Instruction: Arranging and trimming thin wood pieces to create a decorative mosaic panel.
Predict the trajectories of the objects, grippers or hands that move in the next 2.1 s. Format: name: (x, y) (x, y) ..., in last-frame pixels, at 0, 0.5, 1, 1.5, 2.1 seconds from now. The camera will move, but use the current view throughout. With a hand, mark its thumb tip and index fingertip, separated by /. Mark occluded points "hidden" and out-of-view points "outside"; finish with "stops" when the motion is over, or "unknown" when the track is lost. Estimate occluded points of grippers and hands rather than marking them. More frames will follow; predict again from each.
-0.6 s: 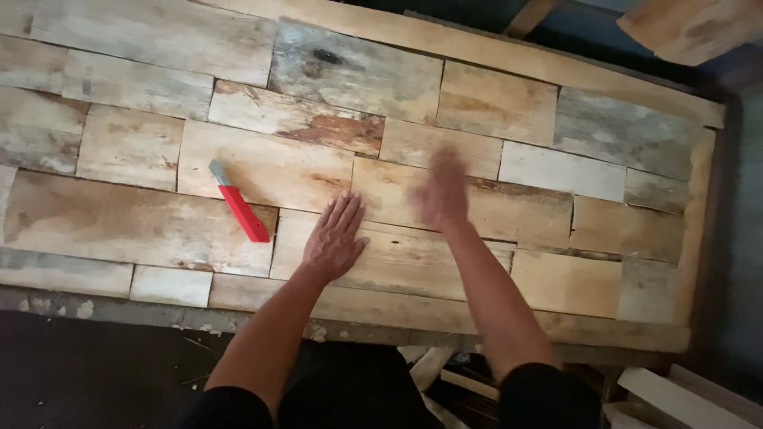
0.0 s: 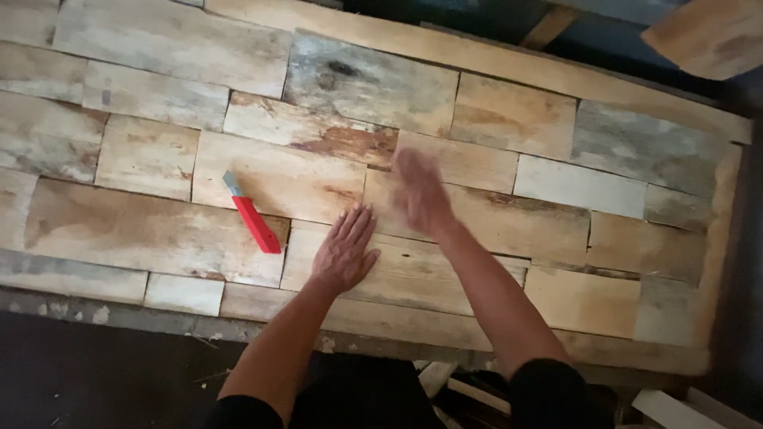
right hand: (390, 199)/(401, 152) (386, 185)/(395, 140) (384, 181)/(395, 138) (382, 179)/(395, 134) (379, 223)/(366, 184)

